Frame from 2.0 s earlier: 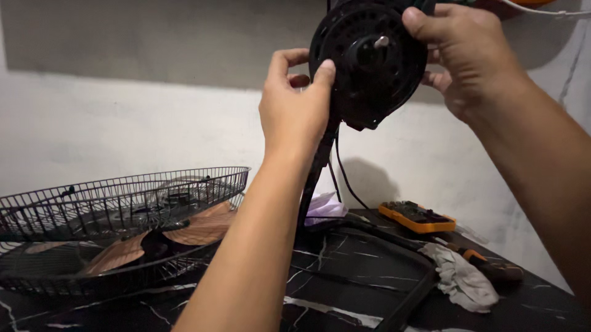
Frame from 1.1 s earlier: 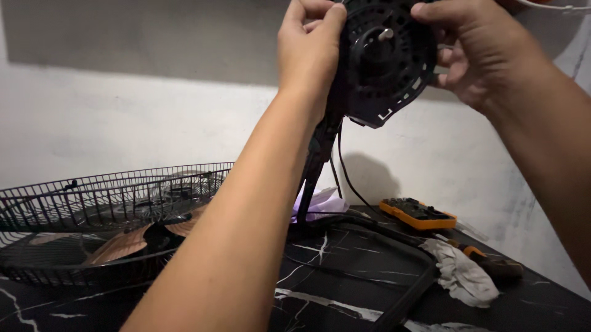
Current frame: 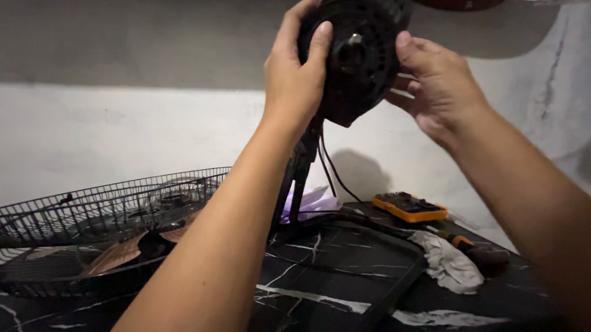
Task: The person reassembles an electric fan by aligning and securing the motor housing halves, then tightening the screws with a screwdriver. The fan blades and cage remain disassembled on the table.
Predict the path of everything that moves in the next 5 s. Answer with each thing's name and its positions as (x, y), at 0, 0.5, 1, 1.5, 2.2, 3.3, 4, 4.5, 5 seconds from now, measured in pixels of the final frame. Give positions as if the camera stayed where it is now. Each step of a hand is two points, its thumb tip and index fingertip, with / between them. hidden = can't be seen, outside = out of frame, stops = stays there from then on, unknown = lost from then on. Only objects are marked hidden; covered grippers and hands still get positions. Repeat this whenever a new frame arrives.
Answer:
black vented front motor cover: (355, 53) (365, 62) (364, 61) (355, 59) (349, 64) (346, 63) (328, 61) (332, 66) (334, 51)
black fan motor housing on stand: hidden hidden hidden hidden hidden hidden hidden (294, 81) (292, 68)
left hand: (324, 32)/(314, 8) (323, 41)/(301, 22) (327, 48)/(292, 22) (326, 43)/(303, 28) (315, 21)/(327, 23) (300, 33)/(307, 14) (322, 113)/(275, 89) (310, 114)/(288, 100) (274, 64)/(320, 77)
right hand: (399, 35)/(384, 41) (436, 55)/(362, 75) (430, 25)/(373, 36) (413, 40)/(377, 47) (392, 50)/(380, 53) (383, 69)/(367, 68) (370, 83)/(403, 55) (314, 28)/(347, 2) (310, 97)/(357, 22)

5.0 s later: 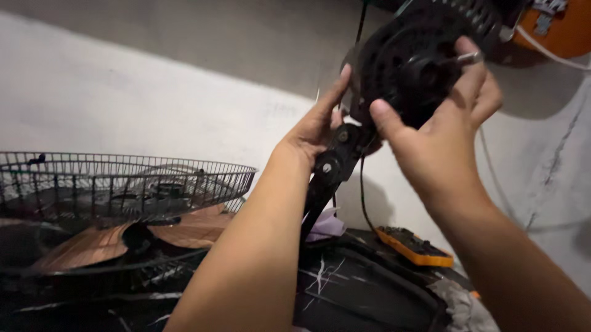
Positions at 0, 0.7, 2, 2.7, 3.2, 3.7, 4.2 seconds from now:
black vented front motor cover: (420, 66) (450, 74) (449, 73) (452, 75) (441, 72) (434, 75) (445, 87)
black fan motor housing on stand: (358, 74) (368, 56) (368, 71) (372, 68) (367, 61) (367, 68) (367, 67)
left hand: (346, 64)/(381, 90) (359, 50)/(334, 62) (364, 35)/(371, 76) (371, 11)/(386, 56) (365, 16)/(374, 57) (361, 22)/(390, 53) (366, 17)/(382, 49)
right hand: (378, 111)/(466, 40) (401, 109)/(482, 53) (384, 136)/(491, 58) (386, 145)/(517, 29) (386, 141)/(486, 28) (388, 143)/(475, 25) (498, 62)/(498, 19)

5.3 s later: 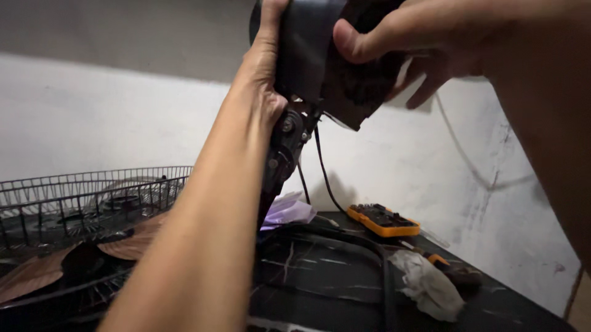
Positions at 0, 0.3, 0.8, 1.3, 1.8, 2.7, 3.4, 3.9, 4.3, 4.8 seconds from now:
black vented front motor cover: (365, 69) (369, 62) (361, 71) (363, 72) (355, 74) (347, 68) (369, 64) (445, 22) (411, 36) (357, 26)
black fan motor housing on stand: (300, 48) (303, 48) (300, 55) (300, 54) (294, 57) (284, 61) (304, 54) (320, 45) (400, 94) (392, 50)
left hand: outside/(317, 29) outside/(316, 30) (281, 1)/(315, 27) outside/(319, 29) (277, 3)/(319, 26) (273, 3)/(302, 33) outside/(295, 39) (477, 44)/outside (407, 20)/(403, 14) outside/(347, 3)
right hand: (345, 46)/(372, 58) outside/(352, 25) (326, 17)/outside (327, 20)/(410, 8) (326, 13)/outside (343, 29)/(338, 56) (415, 79)/(392, 88) (416, 75)/(377, 55) (401, 53)/(371, 24) (411, 36)/(379, 30)

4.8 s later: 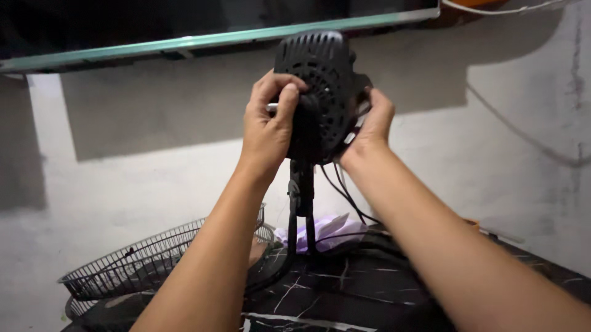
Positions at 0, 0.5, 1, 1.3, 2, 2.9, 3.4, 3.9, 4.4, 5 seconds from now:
black vented front motor cover: (312, 100) (302, 106) (307, 108) (306, 111) (303, 114) (303, 108) (301, 111) (297, 109) (297, 112) (292, 117)
black fan motor housing on stand: (358, 97) (355, 112) (351, 120) (348, 126) (350, 126) (351, 121) (349, 111) (343, 107) (344, 110) (342, 115)
left hand: (296, 85)/(303, 87) (331, 107)/(246, 74) (347, 114)/(266, 91) (349, 116)/(269, 92) (349, 114)/(263, 91) (351, 120)/(257, 97) (355, 130)/(258, 93) (355, 126)/(256, 92) (346, 128)/(253, 96) (253, 117)/(250, 104)
right hand: (368, 84)/(344, 86) (360, 87)/(353, 75) (339, 110)/(341, 83) (351, 83)/(327, 94) (334, 91)/(336, 90) (354, 81)/(336, 81) (348, 74)/(328, 83) (333, 78)/(320, 87) (334, 83)/(328, 84) (335, 82)/(332, 82)

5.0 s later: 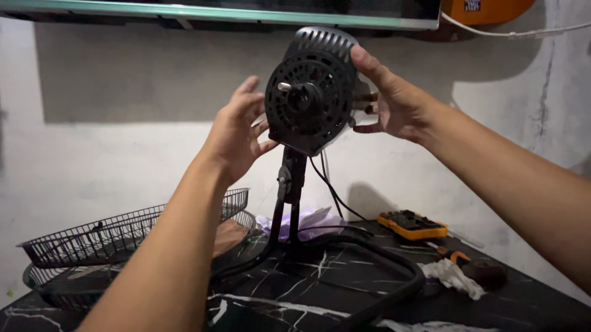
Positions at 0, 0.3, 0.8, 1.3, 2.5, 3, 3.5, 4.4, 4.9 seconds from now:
black vented front motor cover: (309, 92) (315, 88) (307, 90) (302, 91) (333, 155) stops
black fan motor housing on stand: (361, 97) (365, 91) (353, 90) (347, 94) (358, 141) stops
orange and black screwdriver: (464, 261) (464, 261) (464, 261) (464, 261) (459, 242) (474, 202) (462, 201) (470, 242) (526, 240)
orange screwdriver bit case: (412, 225) (412, 225) (412, 225) (412, 225) (412, 225) (412, 225) (412, 225) (412, 221) (441, 235)
small metal screwdriver bit: hidden hidden hidden hidden hidden (426, 165) (422, 178) (414, 192) (410, 200)
left hand: (270, 85)/(261, 75) (283, 54)/(323, 77) (274, 79)/(310, 82) (273, 78)/(308, 84) (415, 213)/(423, 214) (425, 163)/(429, 171) (408, 168)/(407, 174) (394, 200)/(387, 203) (409, 195)/(405, 199)
right hand: (363, 60)/(349, 65) (370, 54)/(355, 59) (351, 56)/(345, 70) (342, 59)/(340, 75) (445, 242)/(442, 239) (451, 184)/(442, 185) (439, 183)/(430, 190) (432, 229)/(433, 227) (476, 237)/(475, 234)

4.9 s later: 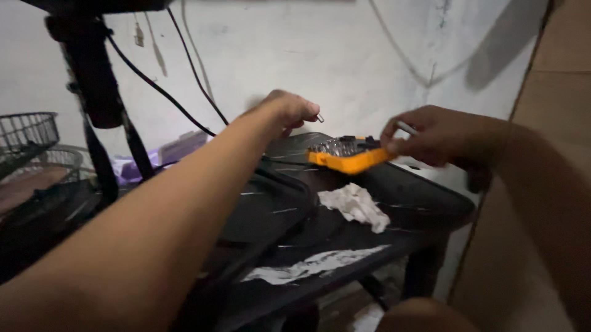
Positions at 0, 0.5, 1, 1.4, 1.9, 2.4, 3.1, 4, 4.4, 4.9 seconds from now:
orange and black screwdriver: (439, 148) (553, 200) (489, 64) (411, 88) (474, 124) (458, 142) (489, 164) (495, 167) (484, 167) (480, 164)
orange screwdriver bit case: (349, 154) (402, 185) (412, 192) stops
crumpled white rag: (355, 206) (355, 206) (377, 74) hidden hidden hidden hidden hidden hidden hidden
small metal screwdriver bit: (319, 118) (358, 142) (349, 139) (364, 145) (389, 172) (387, 175) hidden hidden hidden hidden
left hand: (318, 111)/(314, 117) (357, 134)/(353, 137) (348, 132)/(344, 136) (365, 139)/(361, 141) (391, 164)/(390, 157) (391, 165)/(385, 161) (363, 152)/(369, 149) (356, 148)/(353, 148) (356, 159)/(356, 157) (364, 172)/(363, 169)
right hand: (387, 152)/(385, 149) (440, 193)/(435, 174) (394, 73)/(401, 72) (347, 90)/(345, 87) (391, 112)/(387, 116) (383, 130)/(381, 136) (395, 163)/(396, 171) (405, 176)/(408, 178) (398, 174)/(397, 176) (395, 172)/(395, 175)

